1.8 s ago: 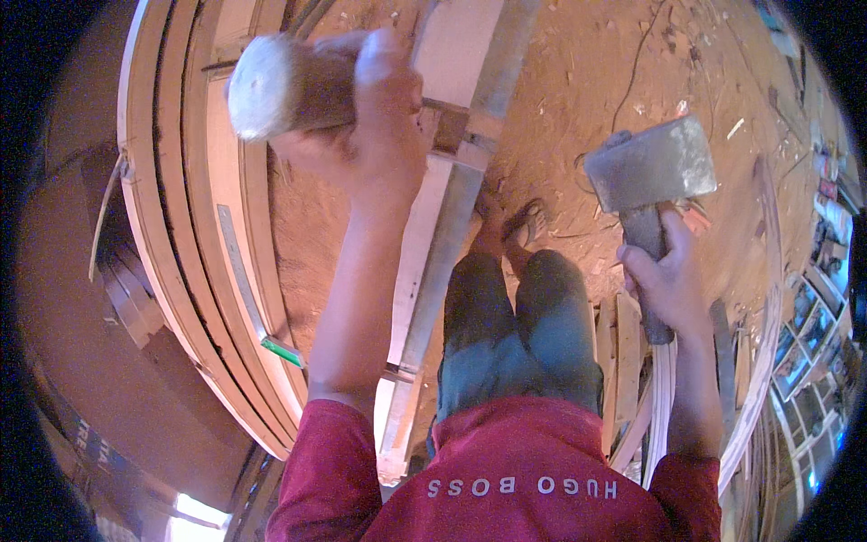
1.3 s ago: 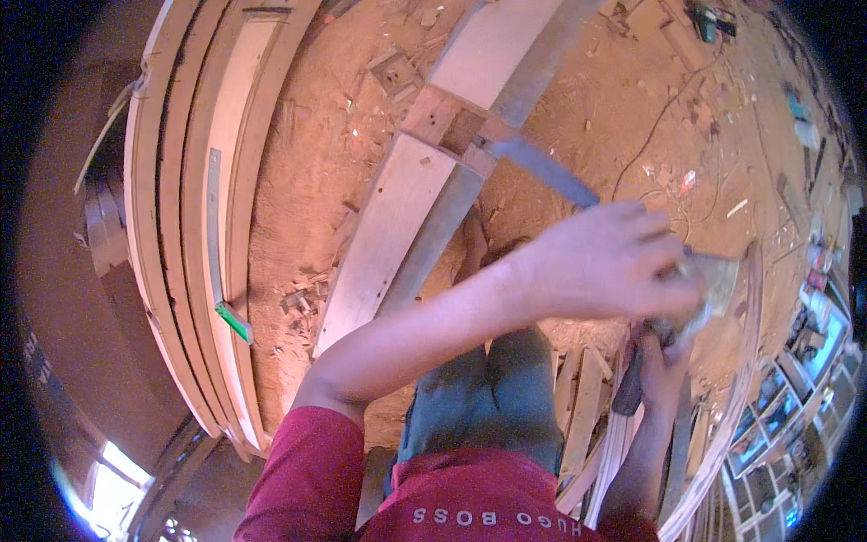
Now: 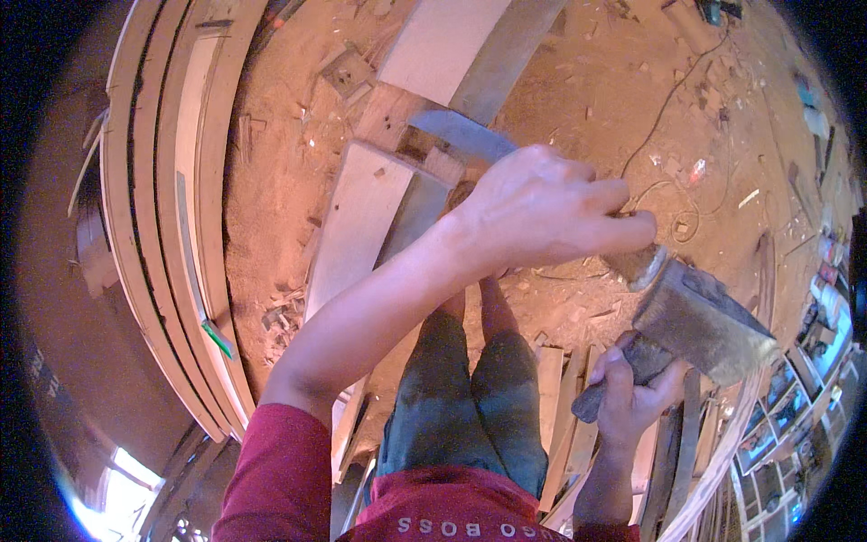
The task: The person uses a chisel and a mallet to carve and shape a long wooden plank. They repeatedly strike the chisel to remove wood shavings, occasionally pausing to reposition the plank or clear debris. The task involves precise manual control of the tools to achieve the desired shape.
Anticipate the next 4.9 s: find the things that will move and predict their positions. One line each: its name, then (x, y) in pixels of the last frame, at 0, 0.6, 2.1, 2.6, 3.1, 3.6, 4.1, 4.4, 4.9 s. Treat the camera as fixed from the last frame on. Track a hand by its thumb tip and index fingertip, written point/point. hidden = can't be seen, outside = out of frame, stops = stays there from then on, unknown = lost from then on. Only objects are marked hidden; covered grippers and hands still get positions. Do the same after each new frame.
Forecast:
wood-handled chisel: (508, 152) (505, 143) (529, 158) (501, 142) (512, 146) (501, 143) (492, 143) (492, 137) (458, 123)
axe-head mallet: (675, 336) (689, 369) (679, 349) (665, 324) (690, 368) (680, 346) (669, 326) (679, 338) (654, 323)
left hand: (602, 225)/(626, 224) (610, 226)/(636, 223) (625, 234)/(652, 234) (610, 211)/(632, 207) (624, 226)/(648, 223) (609, 216)/(639, 212) (589, 213)/(627, 201) (583, 200)/(626, 190) (554, 199)/(587, 177)
right hand: (622, 350)/(655, 336) (623, 358)/(669, 343) (627, 353)/(657, 345) (614, 345)/(644, 331) (618, 370)/(662, 350) (618, 349)/(648, 338) (606, 340)/(634, 329) (611, 340)/(644, 325) (578, 346)/(611, 327)

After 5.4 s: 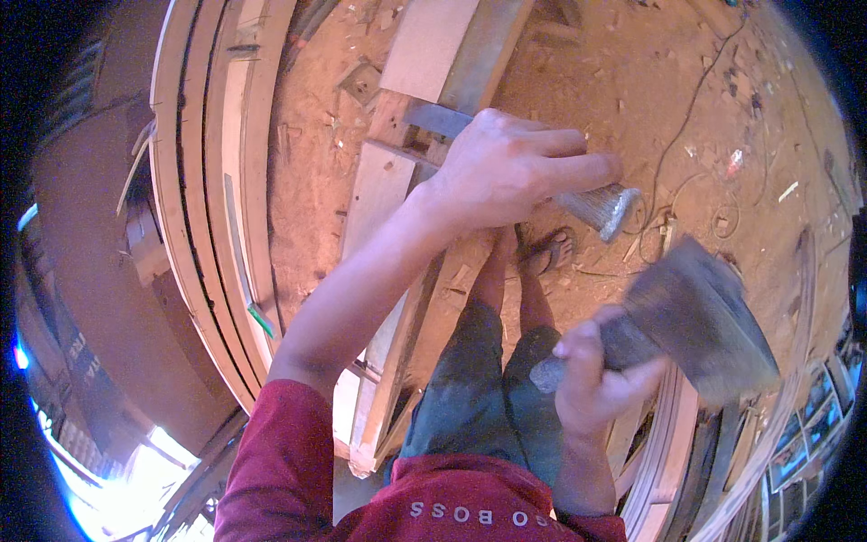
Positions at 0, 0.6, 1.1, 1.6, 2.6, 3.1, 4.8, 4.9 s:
wood-handled chisel: (465, 127) (430, 167) (213, 122) (240, 109) (321, 100) (271, 106) (289, 127) (233, 195)
axe-head mallet: (671, 329) (658, 348) (663, 350) (664, 243) (143, 108) (161, 115) (457, 159) (622, 270)
left hand: (567, 200)/(604, 161) (542, 259)/(557, 218) (228, 77)/(220, 71) (258, 73)/(234, 71) (266, 29)/(260, 28) (287, 76)/(260, 54) (252, 76)/(246, 81) (194, 154)/(200, 164)
right hand: (574, 324)/(613, 308) (598, 365)/(623, 352) (598, 358)/(623, 345) (543, 303)/(604, 250) (320, 192)/(317, 61) (368, 261)/(365, 138) (482, 315)/(528, 209) (558, 339)/(594, 292)

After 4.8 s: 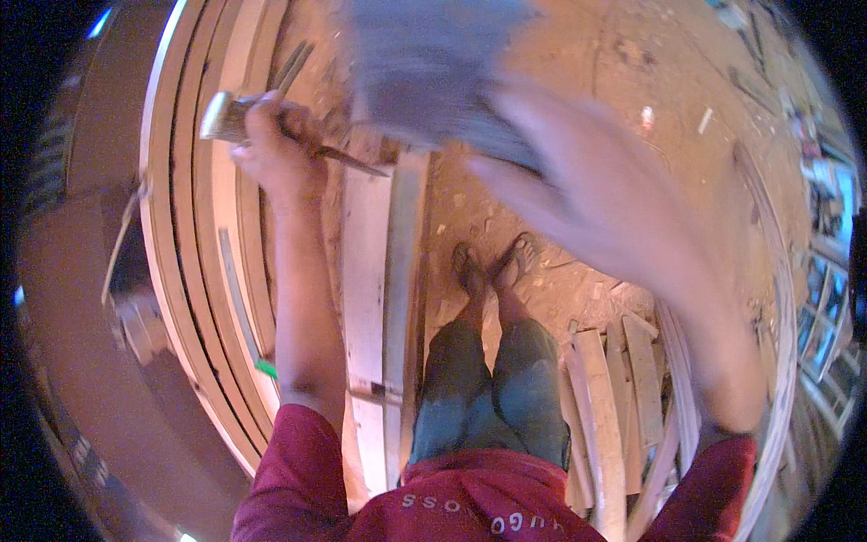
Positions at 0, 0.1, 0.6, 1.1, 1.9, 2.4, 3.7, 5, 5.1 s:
wood-handled chisel: (305, 142) (258, 203) (414, 437) (419, 424) (408, 427) (434, 469) (332, 428) stops
axe-head mallet: (454, 88) (554, 152) (542, 344) (548, 352) (537, 377) (530, 393) (438, 296) (297, 225) (297, 225)
long notched wooden plank: (379, 203) (379, 203) (379, 203) (379, 203) (379, 203) (379, 203) (379, 203) (400, 203) (400, 203)
left hand: (278, 103)/(269, 109) (227, 164)/(230, 177) (434, 436)/(419, 422) (480, 458)/(472, 442) (461, 459)/(454, 448) (474, 484)/(466, 456) (453, 448)/(432, 443) (360, 337)/(379, 315) (358, 337)/(374, 314)
right hand: (487, 170)/(490, 105) (541, 215)/(550, 179) (537, 368)/(545, 362) (554, 394)/(560, 385) (536, 413)/(541, 402) (533, 411)/(538, 398) (482, 326)/(480, 294) outside outside

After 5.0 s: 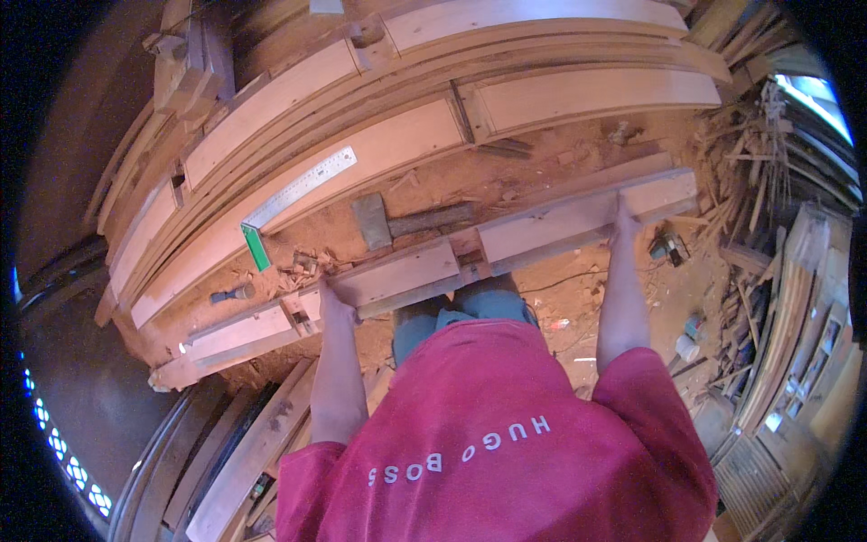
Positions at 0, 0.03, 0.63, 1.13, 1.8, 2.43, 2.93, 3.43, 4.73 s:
long notched wooden plank: (436, 267) (436, 268) (440, 276) (466, 341) (451, 406) (390, 442) (384, 484) (383, 535) outside
left hand: (320, 275)/(340, 272) (320, 274)/(339, 269) (320, 314)/(329, 304) (353, 456)/(348, 414) (409, 457)/(400, 426) (443, 471)/(418, 455) (459, 471)/(434, 459) (428, 504)/(448, 512) (398, 492)/(410, 509)
right hand: (618, 193)/(630, 208) (616, 190)/(628, 205) (636, 202)/(631, 201) (758, 228)/(732, 179) outside/(636, 471) outside outside outside (411, 398)/(409, 382)

